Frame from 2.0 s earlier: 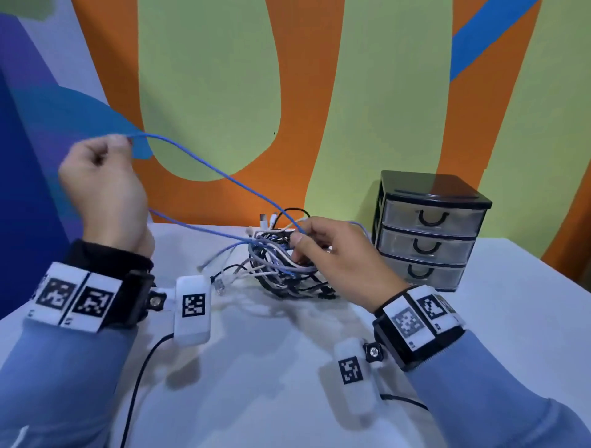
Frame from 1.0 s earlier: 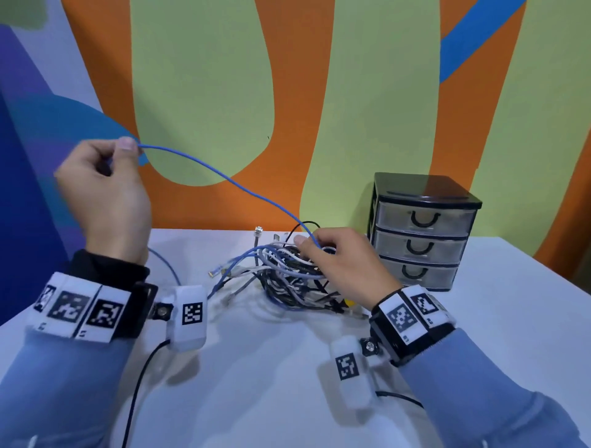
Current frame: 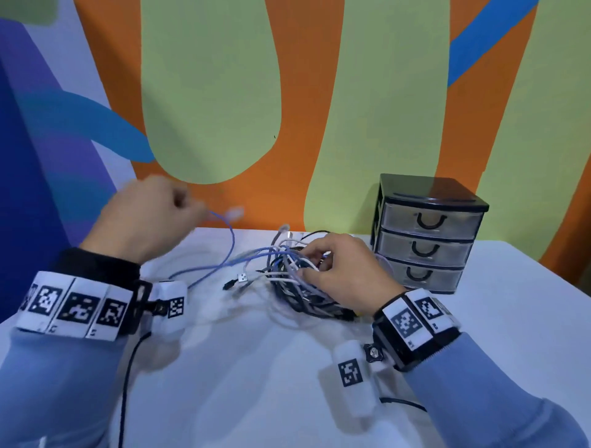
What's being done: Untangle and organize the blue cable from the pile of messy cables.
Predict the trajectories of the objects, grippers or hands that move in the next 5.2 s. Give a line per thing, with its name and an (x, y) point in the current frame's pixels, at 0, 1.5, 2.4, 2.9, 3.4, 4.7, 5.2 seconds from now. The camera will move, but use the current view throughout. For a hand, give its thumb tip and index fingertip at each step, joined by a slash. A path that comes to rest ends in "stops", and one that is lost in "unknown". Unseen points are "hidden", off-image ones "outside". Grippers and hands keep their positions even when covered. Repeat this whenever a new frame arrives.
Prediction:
blue ethernet cable: (222, 264) (293, 224) (294, 240) (310, 243) (325, 166) (296, 196) (333, 228)
tangled bundle of black, white and gray cables: (303, 280) (305, 298) (307, 302) (309, 307) (291, 277) (322, 287) (325, 289)
left hand: (198, 205)/(186, 221) (292, 237)/(285, 237) (309, 252)/(315, 235) (310, 267)/(294, 251) (271, 223)/(267, 232) (244, 183)/(269, 191) (325, 216)/(319, 221)
right hand: (300, 270)/(300, 267) (295, 258)/(301, 241) (310, 255)/(306, 268) (299, 252)/(296, 253) (379, 192)/(375, 204) (326, 210)/(318, 206) (323, 224)/(316, 228)

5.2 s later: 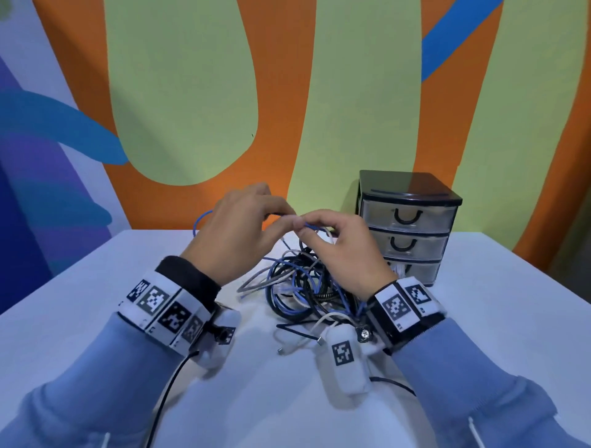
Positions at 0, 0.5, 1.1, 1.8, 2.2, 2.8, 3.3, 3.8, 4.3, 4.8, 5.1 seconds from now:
blue ethernet cable: (310, 226) (233, 165) (304, 225) (256, 218) (262, 215) (276, 225) (283, 235) (264, 201) (281, 161) (275, 200) (276, 202)
tangled bundle of black, white and gray cables: (305, 288) (305, 284) (302, 287) (304, 285) (302, 285) (295, 286) (293, 288) (300, 283) (279, 244) (274, 249) (276, 252)
left hand: (302, 215)/(297, 220) (137, 145)/(156, 159) (296, 218)/(295, 217) (201, 207)/(202, 216) (252, 244)/(263, 193) (268, 217)/(272, 217) (281, 234)/(288, 229) (275, 278)/(251, 282) (257, 200)/(248, 212) (263, 195)/(257, 201) (259, 196)/(252, 203)
right hand: (301, 223)/(294, 227) (314, 219)/(302, 220) (302, 224)/(290, 217) (317, 226)/(318, 221) (313, 224)/(300, 226) (288, 255)/(296, 258) (288, 247)/(293, 258) (299, 226)/(302, 233) (313, 209)/(314, 219) (283, 254)/(291, 263) (291, 253)/(290, 255)

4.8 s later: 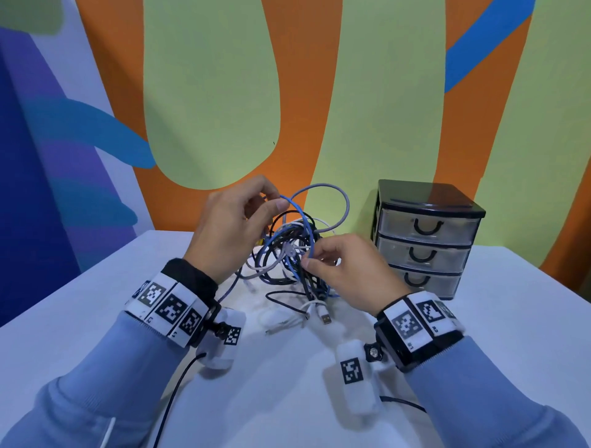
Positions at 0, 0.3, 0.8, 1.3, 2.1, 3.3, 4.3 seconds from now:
blue ethernet cable: (295, 206) (296, 208) (296, 216) (290, 189) (304, 207) (279, 203) (244, 223)
left hand: (284, 201)/(278, 207) (280, 202)/(272, 208) (285, 230)/(259, 234) (271, 229)/(264, 207) (283, 213)/(285, 195) (282, 239)/(259, 227) (255, 176)/(271, 159)
right hand: (301, 259)/(308, 269) (309, 258)/(308, 260) (316, 261)/(323, 261) (322, 235)/(317, 238) (310, 257)/(308, 262) (323, 239)/(336, 261) (264, 273)/(265, 274)

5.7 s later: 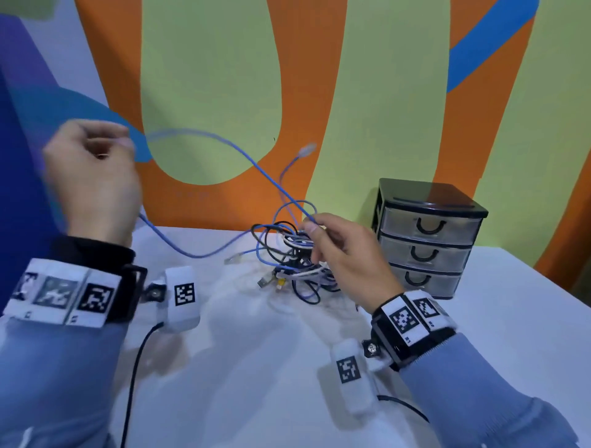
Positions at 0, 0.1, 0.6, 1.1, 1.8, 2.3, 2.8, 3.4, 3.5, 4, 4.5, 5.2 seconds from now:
blue ethernet cable: (235, 146) (235, 261) (298, 214) (212, 151) (279, 277) (230, 244) (282, 303) (290, 321) (290, 316) (294, 296) (289, 291) (280, 301)
tangled bundle of black, white and gray cables: (294, 259) (295, 259) (296, 264) (299, 253) (307, 259) (305, 254) (306, 259) (319, 264) (320, 267) (322, 264) (312, 264) (309, 294)
left hand: (120, 136)/(126, 130) (139, 160)/(154, 114) (302, 213)/(296, 210) (120, 110)/(131, 126) (310, 234)/(297, 246) (180, 215)/(190, 224) (287, 281)/(268, 288) (303, 260)/(296, 269) (304, 250)/(292, 262) (250, 228)/(262, 230) (294, 210)/(299, 218) (299, 201)/(288, 200)
right hand: (311, 224)/(305, 235) (311, 224)/(304, 229) (309, 220)/(302, 233) (310, 227)/(309, 239) (320, 254)/(297, 235) (319, 258)/(312, 252) (316, 255)/(328, 253) (306, 242)/(297, 237) (307, 238)/(300, 230) (333, 202)/(334, 202) (292, 229)/(299, 206) (281, 247)/(283, 257)

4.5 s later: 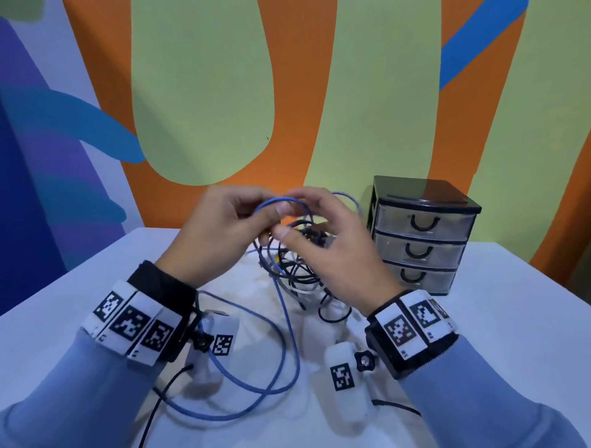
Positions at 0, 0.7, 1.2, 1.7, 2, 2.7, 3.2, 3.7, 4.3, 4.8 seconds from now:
blue ethernet cable: (280, 291) (270, 300) (271, 232) (254, 179) (167, 138) (135, 110) (142, 155) (216, 246) (169, 315) (186, 317)
tangled bundle of black, white and gray cables: (303, 263) (301, 293) (299, 293) (299, 284) (292, 285) (296, 287) (305, 284) (299, 283) (298, 271) (298, 280)
left hand: (284, 209)/(289, 217) (287, 200)/(277, 199) (266, 191)/(264, 207) (294, 240)/(281, 253) (206, 129)/(212, 135) (162, 118)/(172, 134) (232, 169)/(214, 140) (251, 169)/(253, 174) (218, 243)/(214, 244) (304, 253)/(291, 266)
right hand: (282, 228)/(288, 205) (272, 247)/(274, 256) (265, 262)/(272, 258) (292, 213)/(295, 202) (263, 260)/(262, 244) (264, 262)/(271, 264) (291, 230)/(291, 235) (275, 259)/(278, 241) (319, 232)/(304, 228) (296, 252)/(291, 230)

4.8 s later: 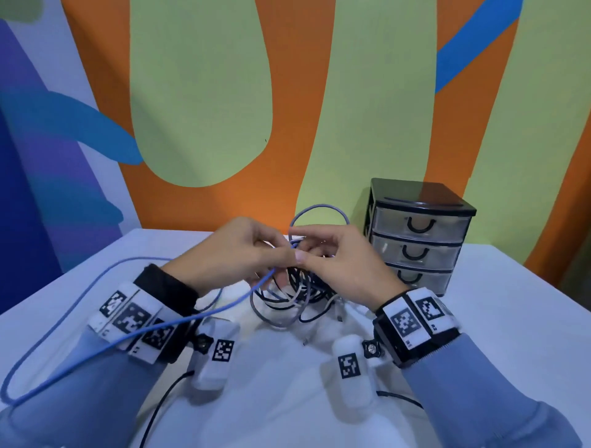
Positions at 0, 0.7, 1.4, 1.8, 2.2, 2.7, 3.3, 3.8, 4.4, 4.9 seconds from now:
blue ethernet cable: (185, 319) (183, 306) (188, 313) (188, 300) (191, 312) (198, 308) (193, 297) (194, 315) (215, 204) (178, 253)
tangled bundle of black, white and gray cables: (295, 282) (300, 273) (304, 283) (303, 279) (305, 282) (311, 287) (311, 284) (313, 284) (326, 267) (305, 288)
left hand: (302, 254)/(289, 268) (277, 250)/(274, 260) (289, 268)/(278, 270) (281, 268)/(284, 265) (296, 268)/(276, 252) (296, 277)/(274, 262) (278, 281)/(278, 279) (291, 254)/(297, 261) (287, 258)/(289, 263) (301, 236)/(320, 227)
right hand: (294, 254)/(289, 232) (332, 220)/(308, 223) (314, 269)/(294, 248) (320, 247)/(299, 252) (307, 249)/(305, 239) (331, 258)/(311, 251) (321, 245)/(316, 254) (306, 242)/(302, 249) (353, 220)/(345, 234) (301, 238)/(289, 242)

